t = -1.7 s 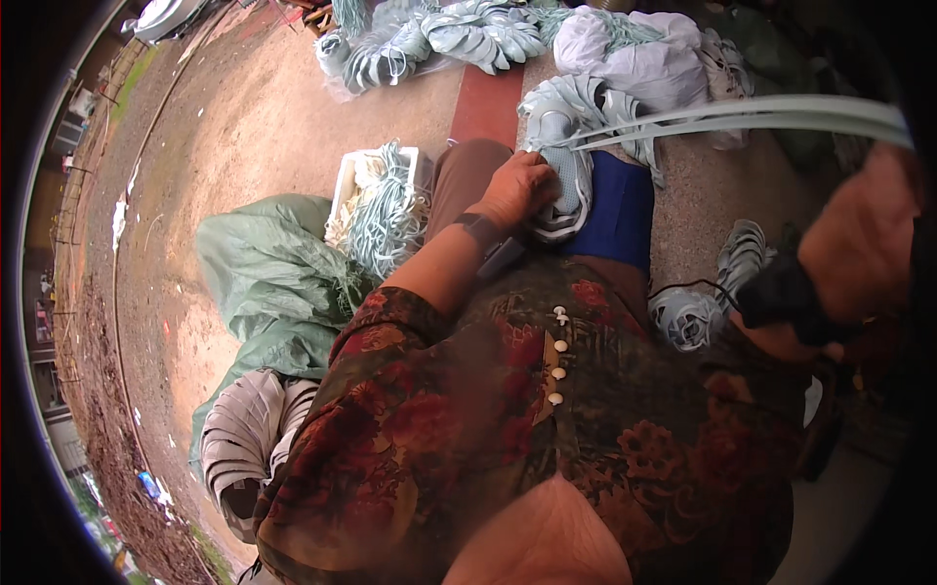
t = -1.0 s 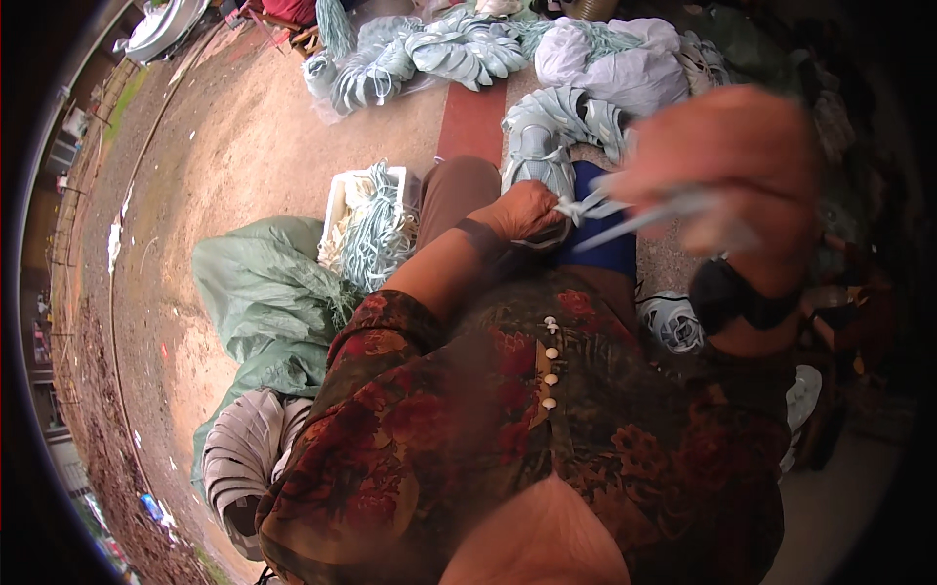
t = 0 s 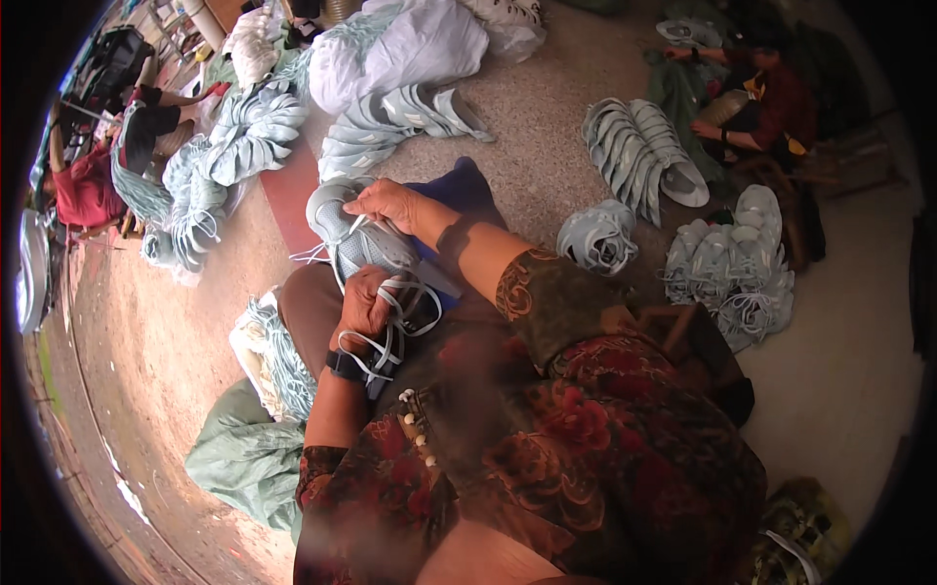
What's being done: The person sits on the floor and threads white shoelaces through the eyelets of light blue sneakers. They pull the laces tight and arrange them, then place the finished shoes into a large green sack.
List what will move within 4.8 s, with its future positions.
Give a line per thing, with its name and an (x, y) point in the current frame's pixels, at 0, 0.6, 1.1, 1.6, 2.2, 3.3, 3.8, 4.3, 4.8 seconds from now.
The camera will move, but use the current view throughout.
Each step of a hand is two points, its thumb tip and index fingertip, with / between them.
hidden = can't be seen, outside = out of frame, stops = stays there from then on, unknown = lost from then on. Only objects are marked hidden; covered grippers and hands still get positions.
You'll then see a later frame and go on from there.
left hand: (398, 284)/(392, 295) (408, 283)/(406, 287) (414, 284)/(402, 286) (409, 287)/(404, 284) (414, 288)/(412, 281) (427, 273)/(412, 284) (425, 272)/(410, 284) (424, 275)/(407, 289) (421, 277)/(406, 291)
right hand: (346, 210)/(355, 214) (350, 204)/(364, 210) (338, 240)/(332, 237) (333, 239)/(333, 235) (336, 249)/(332, 245) (343, 230)/(347, 230) (320, 222)/(322, 221) (336, 235)/(338, 230) (322, 234)/(339, 230)

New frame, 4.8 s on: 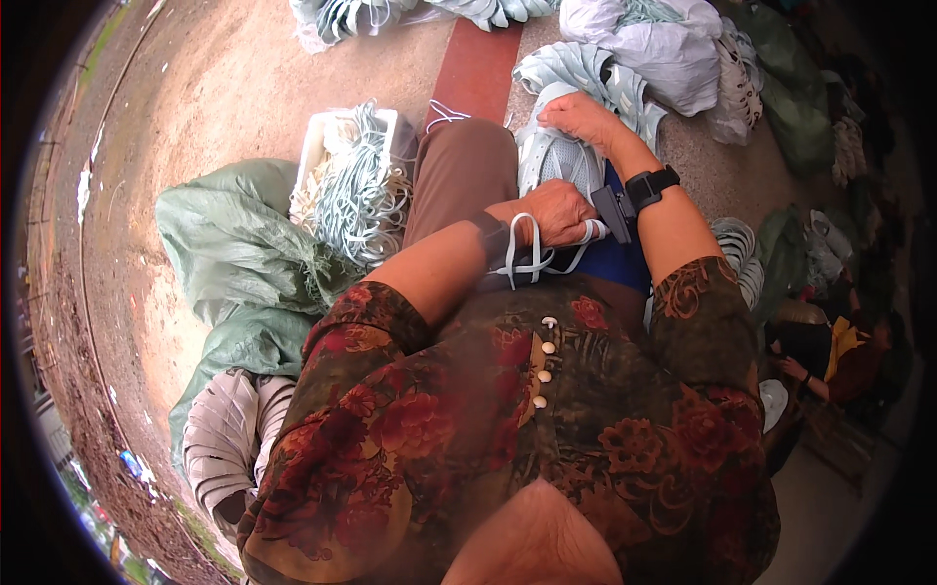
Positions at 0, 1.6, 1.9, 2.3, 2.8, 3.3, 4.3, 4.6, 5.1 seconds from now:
pale flat shoelace: (534, 246) (614, 279) (618, 288) (628, 294) (622, 300) (621, 299) (458, 234) stops
left hand: (601, 233)/(571, 230) (629, 274)/(600, 280) (632, 292)/(607, 281) (636, 302)/(612, 291) (640, 306)/(614, 293) (638, 306)/(616, 295) (318, 243)/(298, 253) (364, 232)/(342, 224) (362, 247)/(364, 233)
right hand: (538, 118)/(549, 129) (577, 151)/(580, 137) (585, 165)/(583, 141) (553, 191)/(546, 162) (552, 165)/(568, 164) (566, 143)/(565, 141) (649, 156)/(647, 153) (647, 166)/(645, 167) (638, 180)/(639, 184)

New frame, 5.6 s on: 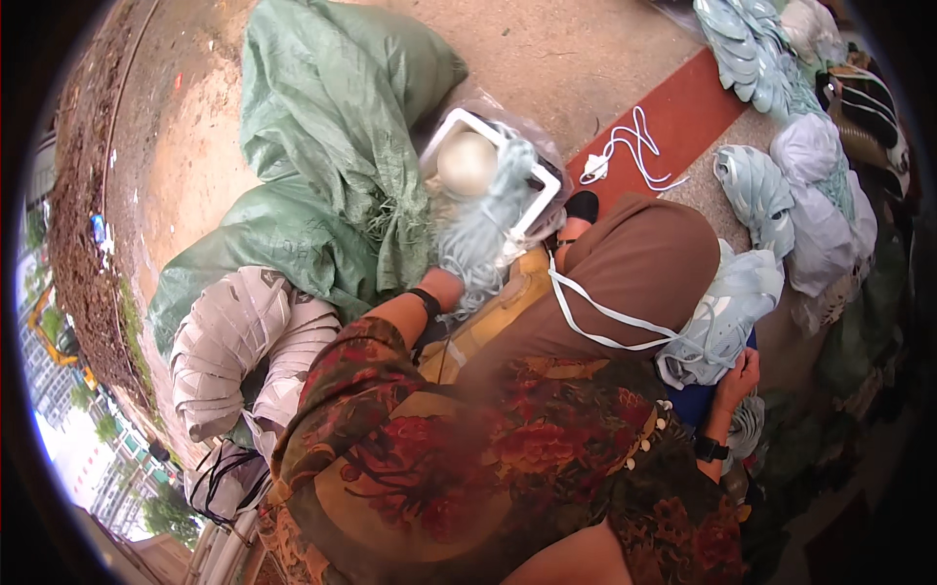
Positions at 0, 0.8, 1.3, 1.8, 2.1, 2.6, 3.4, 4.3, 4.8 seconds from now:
white plastic container with shoelaces: (488, 193) (452, 228) stops
large green woven sack: (340, 110) (334, 78) (371, 115) (463, 96) (541, 42) (673, 106) (611, 81) (651, 90) (655, 74)
left hand: (449, 300)/(448, 294) (339, 67)/(350, 67) (647, 263)/(629, 262) (592, 380)/(596, 372) (497, 325)/(514, 314) (594, 75)/(586, 64) (542, 36)/(499, 16) (559, 130)/(560, 103) (620, 86)/(615, 60)
right hand: (742, 353)/(739, 353) (759, 344)/(758, 346) (682, 62)/(663, 62) (542, 59)/(526, 63) (613, 264)/(596, 257) (593, 294)/(596, 299) (768, 202)/(764, 208) (761, 209)/(763, 187) (638, 148)/(639, 124)

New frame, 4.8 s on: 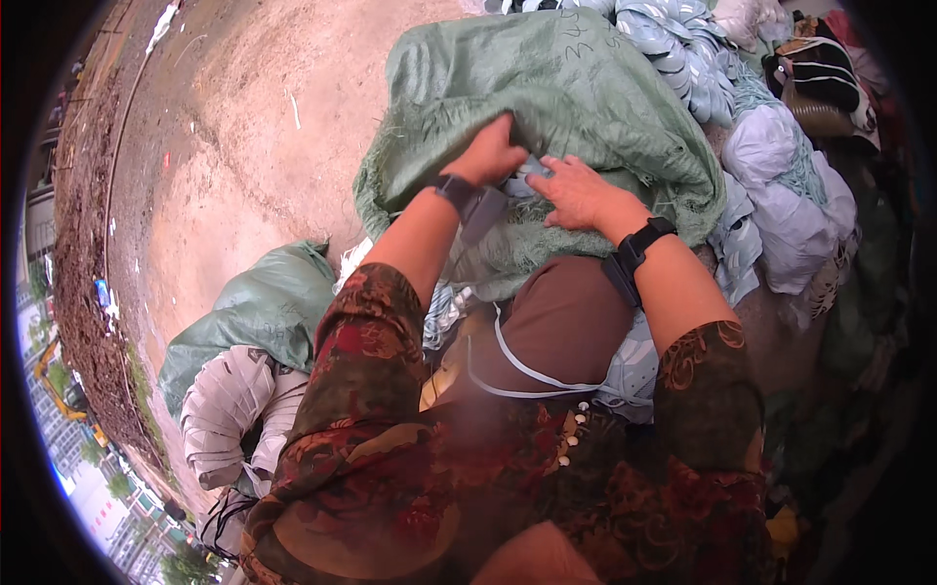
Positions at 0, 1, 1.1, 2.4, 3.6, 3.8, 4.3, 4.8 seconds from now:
large green woven sack: (542, 132) (574, 140) (577, 141) (583, 139) (642, 463) (642, 463) (642, 463) (597, 215)
tied bundle of light blue shoe uppers: (527, 177) (527, 177) (527, 177) (569, 150) (495, 342) (483, 398) (626, 223) (471, 137)
left hand: (521, 149)/(515, 123) (586, 118)/(588, 110) (594, 145)/(596, 138) (546, 141)/(552, 113) (547, 425)/(594, 286) (510, 384)/(524, 304) (601, 68)/(588, 61) (360, 29)/(374, 36)
right hand: (545, 206)/(540, 183) (654, 230)/(647, 206) (654, 230)/(648, 212) (624, 251)/(628, 250) (539, 382)/(515, 303) (503, 421)/(471, 350) (695, 176)/(682, 148) (650, 266)/(647, 258)

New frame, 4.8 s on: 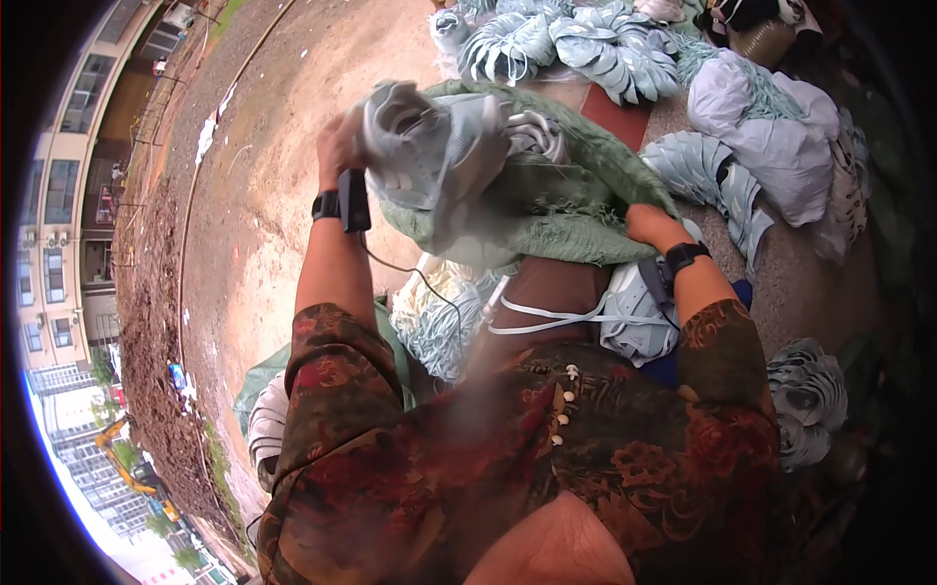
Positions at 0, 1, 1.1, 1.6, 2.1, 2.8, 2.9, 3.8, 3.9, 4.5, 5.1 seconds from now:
large green woven sack: (549, 183) (518, 167) (518, 167) (499, 232) (469, 204) (442, 207) (431, 225) (419, 223) stops
tied bundle of light blue shoe uppers: (439, 154) (427, 211) (411, 210) (500, 111) (530, 103) (447, 127) (415, 138) (543, 195) (548, 199) (564, 212) (612, 211)
left hand: (359, 108)/(369, 110) (345, 228)/(372, 212) (378, 238)/(395, 221) (477, 292)/(477, 295) (546, 210)/(543, 172) (519, 244)/(525, 233) (522, 234)/(526, 220) (598, 325)/(593, 300) (632, 349)/(631, 324) (502, 379)/(528, 378) (487, 175)/(497, 177)
right hand: (627, 220)/(625, 216) (462, 228)/(477, 216) (436, 229)/(453, 218) (557, 89)/(571, 93) (573, 70)/(586, 74) (467, 126)/(485, 126) (442, 186)/(472, 173) (687, 174)/(675, 169) (691, 197)/(689, 203) (630, 331)/(622, 313) (698, 375)/(693, 349)

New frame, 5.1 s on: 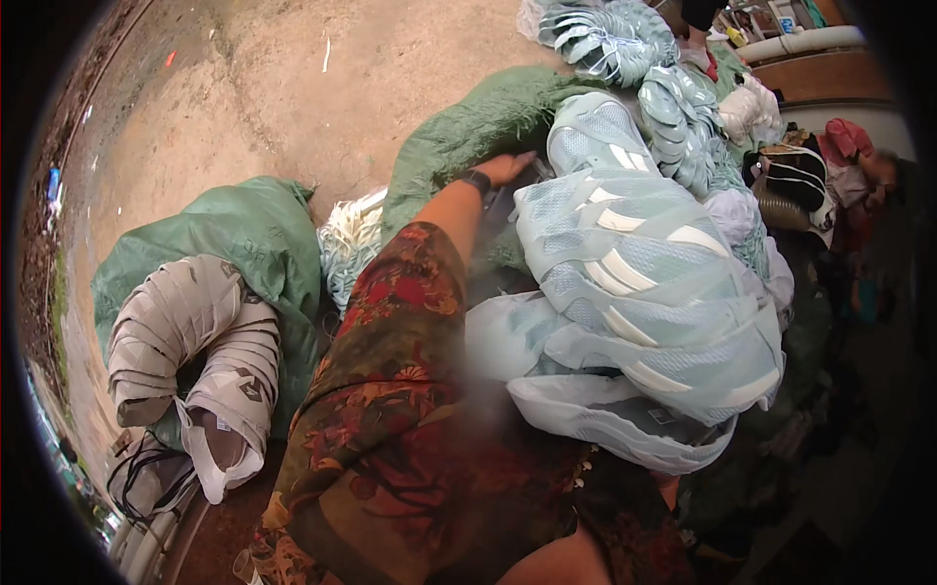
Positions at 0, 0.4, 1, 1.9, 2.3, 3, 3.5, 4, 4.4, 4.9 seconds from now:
tied bundle of light blue shoe uppers: (644, 285) (681, 272) (686, 267) (659, 231) (633, 219) (665, 209) (663, 235) stops
left hand: (536, 155)/(532, 157) (502, 217)/(522, 200) (564, 211)/(579, 203) (611, 239)/(614, 226) (589, 233)/(592, 220) (605, 210)/(600, 206) (593, 212)/(594, 211) (537, 194)/(555, 166) (529, 191)/(542, 165) (603, 229)/(602, 224)
right hand: (657, 454)/(664, 436) (732, 398)/(733, 378) (753, 374)/(758, 347) (728, 252)/(739, 242) (707, 208)/(721, 205) (640, 238)/(639, 205) (627, 264)/(635, 266) (603, 228)/(602, 211) (608, 235)/(609, 225) (628, 243)/(630, 229)

